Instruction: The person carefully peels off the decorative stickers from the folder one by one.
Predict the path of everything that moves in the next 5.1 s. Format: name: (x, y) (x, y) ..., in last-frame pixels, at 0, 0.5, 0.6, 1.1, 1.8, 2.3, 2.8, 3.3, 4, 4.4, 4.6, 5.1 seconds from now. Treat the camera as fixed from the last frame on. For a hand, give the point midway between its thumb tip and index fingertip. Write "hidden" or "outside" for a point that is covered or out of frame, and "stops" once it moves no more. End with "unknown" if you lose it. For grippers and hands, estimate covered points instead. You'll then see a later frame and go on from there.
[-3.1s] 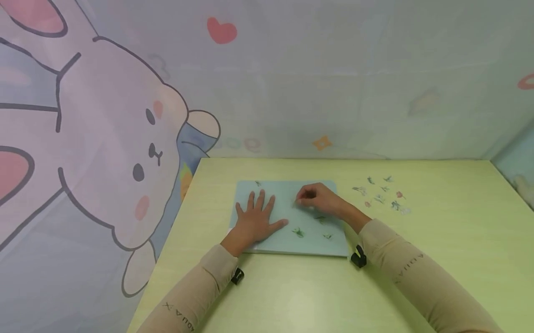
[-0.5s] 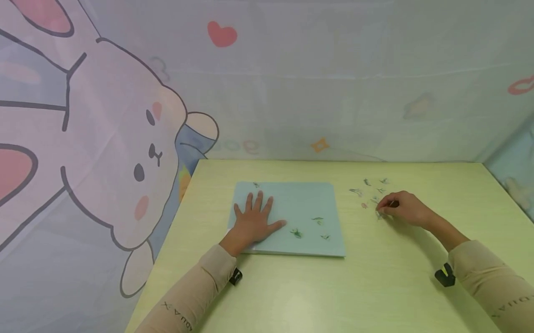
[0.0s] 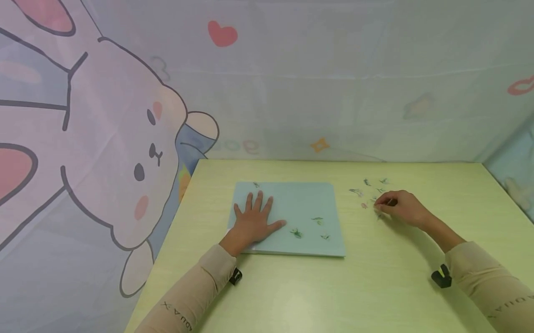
slender green leaf sticker: (317, 219) (317, 219) (317, 219) (317, 219) (317, 219) (318, 220) (318, 220) (319, 221) (319, 221) (307, 226) stops
right hand: (367, 204) (352, 202) (348, 203) (333, 204) (314, 215) (314, 219) (314, 219) (314, 220) (315, 219) (314, 219) (309, 220) (305, 223)

